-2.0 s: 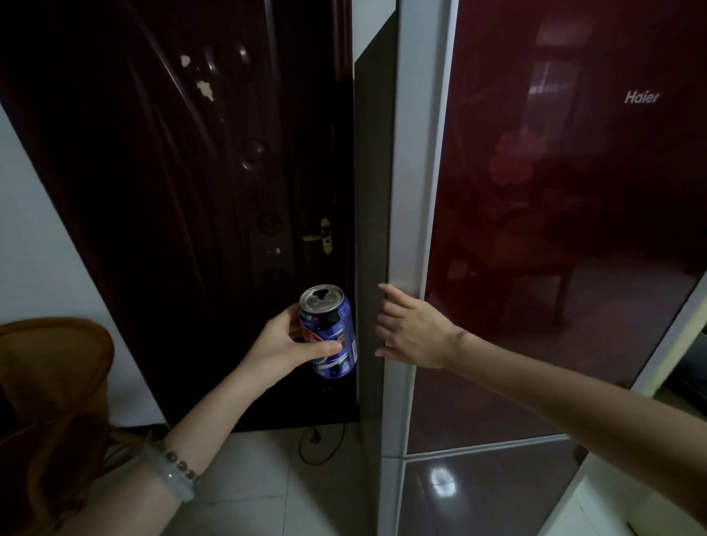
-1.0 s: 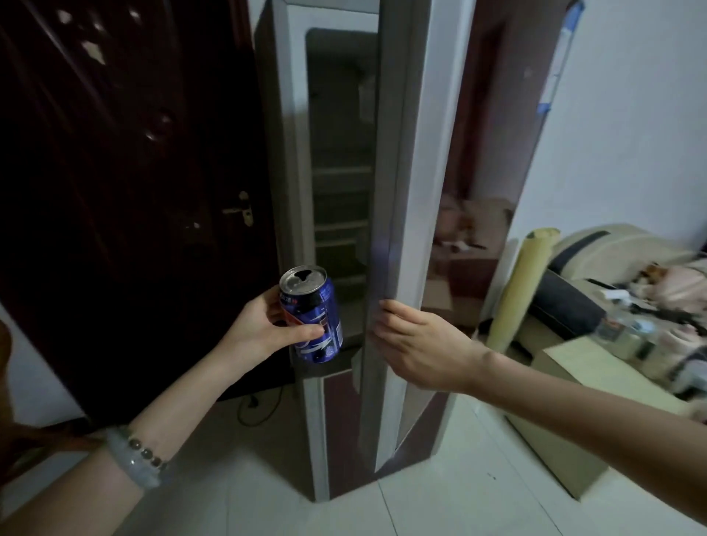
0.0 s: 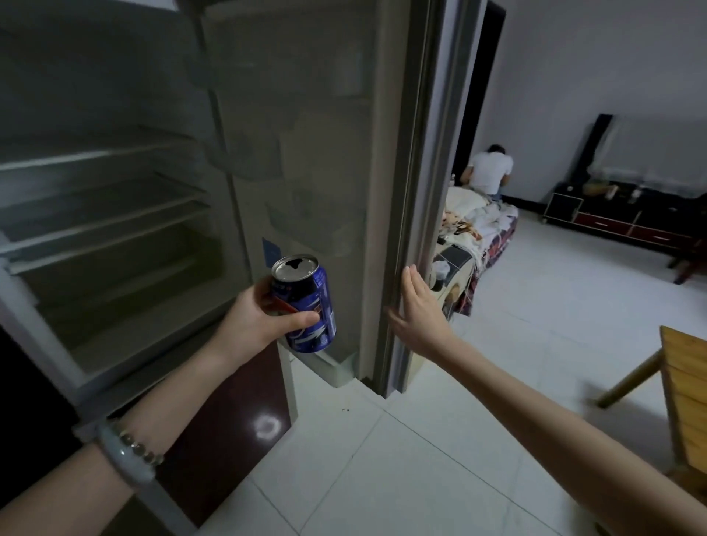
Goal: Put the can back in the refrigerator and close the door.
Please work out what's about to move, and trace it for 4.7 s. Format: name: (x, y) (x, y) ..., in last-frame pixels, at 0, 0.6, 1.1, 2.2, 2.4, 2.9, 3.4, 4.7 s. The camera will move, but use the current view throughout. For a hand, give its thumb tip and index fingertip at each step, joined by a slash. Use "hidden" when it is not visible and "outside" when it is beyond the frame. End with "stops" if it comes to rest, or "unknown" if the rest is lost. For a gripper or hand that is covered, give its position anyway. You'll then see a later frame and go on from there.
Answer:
blue Pepsi can: (304, 304) (368, 235) (386, 209) (391, 177) (394, 147) (391, 150) (385, 165) (385, 170)
dark red upper refrigerator door: (337, 193) (344, 161) (348, 151) (349, 140) stops
left hand: (317, 326)/(307, 287) (378, 251)/(370, 227) (393, 218)/(386, 206) (398, 186)/(393, 172) (403, 151)/(396, 140) (401, 157)/(389, 143) (394, 172)/(383, 158) (422, 208)/(417, 177)
right hand: (386, 303)/(407, 261) (423, 257)/(446, 226) (429, 238)/(449, 211) (423, 193)/(424, 170) (419, 167)/(413, 150) (412, 173)/(398, 157) (409, 180)/(392, 177) (466, 201)/(460, 178)

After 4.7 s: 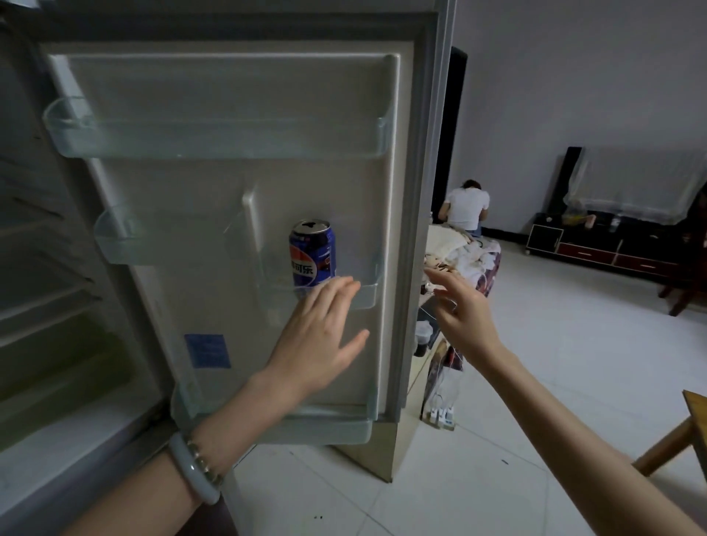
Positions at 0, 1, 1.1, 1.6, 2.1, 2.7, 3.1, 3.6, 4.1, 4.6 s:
dark red upper refrigerator door: (256, 227) (299, 235) (302, 239) (319, 283) (139, 393) outside outside outside outside outside
left hand: (366, 327)/(356, 277) (413, 379)/(388, 331) (415, 387)/(388, 336) (422, 448)/(382, 388) outside outside outside outside outside outside
right hand: (437, 301)/(424, 267) (417, 315)/(421, 270) (420, 322)/(423, 275) (424, 410)/(420, 339) outside outside outside outside outside outside

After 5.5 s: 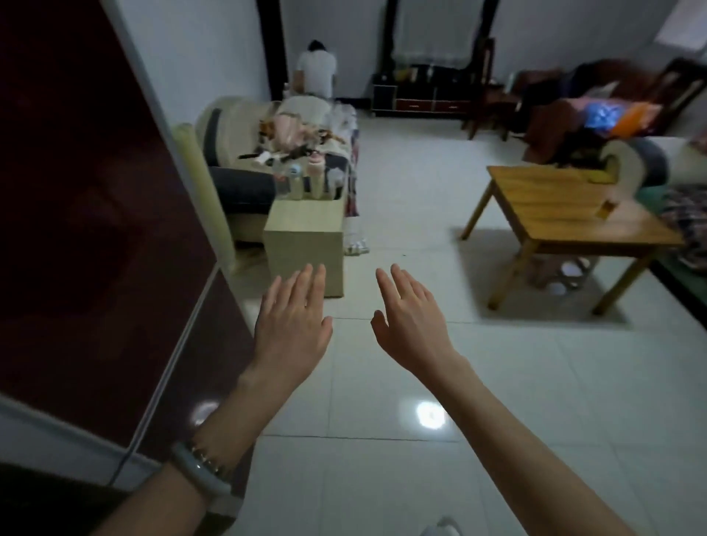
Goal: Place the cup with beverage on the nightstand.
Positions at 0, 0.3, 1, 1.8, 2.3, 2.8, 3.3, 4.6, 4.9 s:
left hand: (325, 319)/(314, 268) (475, 290)/(468, 240) outside outside outside outside (695, 162)/(679, 150) (620, 205)/(601, 197) (625, 199)/(607, 194)
right hand: (380, 307)/(381, 262) (535, 293)/(560, 255) outside outside outside outside outside (621, 205)/(614, 198) (620, 204)/(612, 199)

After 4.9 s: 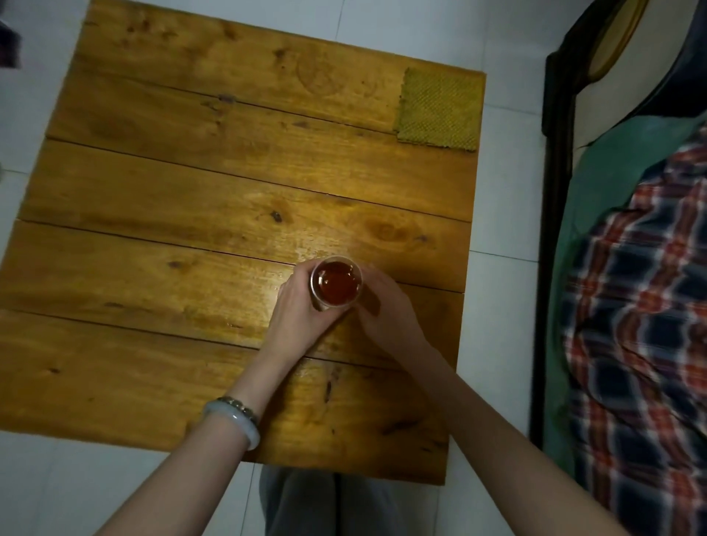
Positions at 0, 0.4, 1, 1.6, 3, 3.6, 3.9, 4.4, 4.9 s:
clear plastic cup of beverage: (336, 283) (305, 281) hidden hidden hidden hidden hidden hidden hidden
left hand: (359, 304)/(325, 260) (338, 313)/(285, 251) unknown
right hand: (360, 302)/(354, 270) (356, 304)/(331, 261) unknown

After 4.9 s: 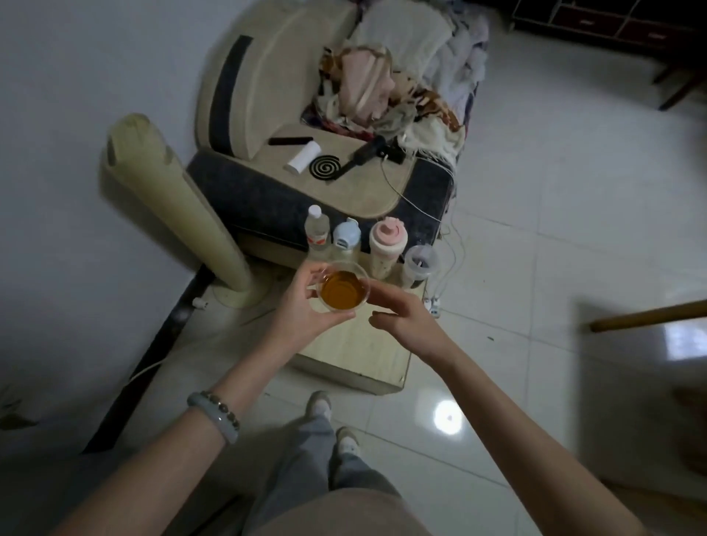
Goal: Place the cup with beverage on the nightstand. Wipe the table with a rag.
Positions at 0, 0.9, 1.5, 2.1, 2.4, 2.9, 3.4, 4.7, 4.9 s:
clear plastic cup of beverage: (344, 288) (351, 303) (351, 309) (350, 309) (350, 309) hidden hidden hidden hidden
left hand: (355, 316)/(332, 267) (357, 326)/(349, 295) (356, 328)/(348, 302) (343, 331)/(340, 298) (331, 312)/(341, 271) (388, 281)/(414, 229) (520, 360)/(575, 313) outside outside
right hand: (375, 321)/(357, 279) (370, 333)/(363, 309) (366, 334)/(360, 311) (366, 333)/(366, 313) (377, 317)/(381, 290) (450, 311)/(469, 268) (589, 438)/(652, 406) outside unknown

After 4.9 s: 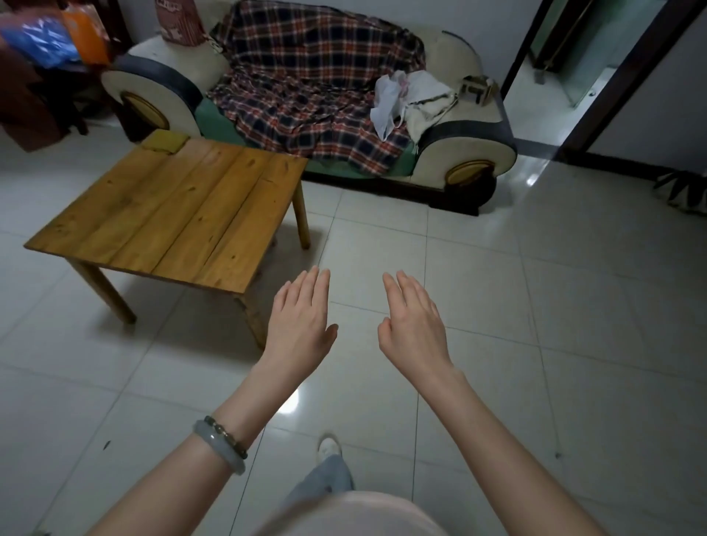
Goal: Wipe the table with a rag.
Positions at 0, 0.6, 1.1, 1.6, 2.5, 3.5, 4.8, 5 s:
yellow-green rag: (165, 140) (165, 140) (165, 140) (165, 140) (165, 140) (165, 140) (173, 141) (185, 143)
left hand: (336, 319)/(321, 265) (351, 203)/(340, 159) (364, 138)/(350, 102) (335, 124)/(315, 97) (250, 105)/(222, 89) (183, 140)/(157, 134) (189, 174)/(166, 172) (199, 177)/(178, 176)
right hand: (391, 317)/(390, 271) (390, 197)/(386, 161) (392, 126)/(384, 100) (358, 99)/(345, 79) (262, 72)/(244, 56) (196, 117)/(182, 112) (170, 150)/(158, 147) (187, 152)/(175, 154)

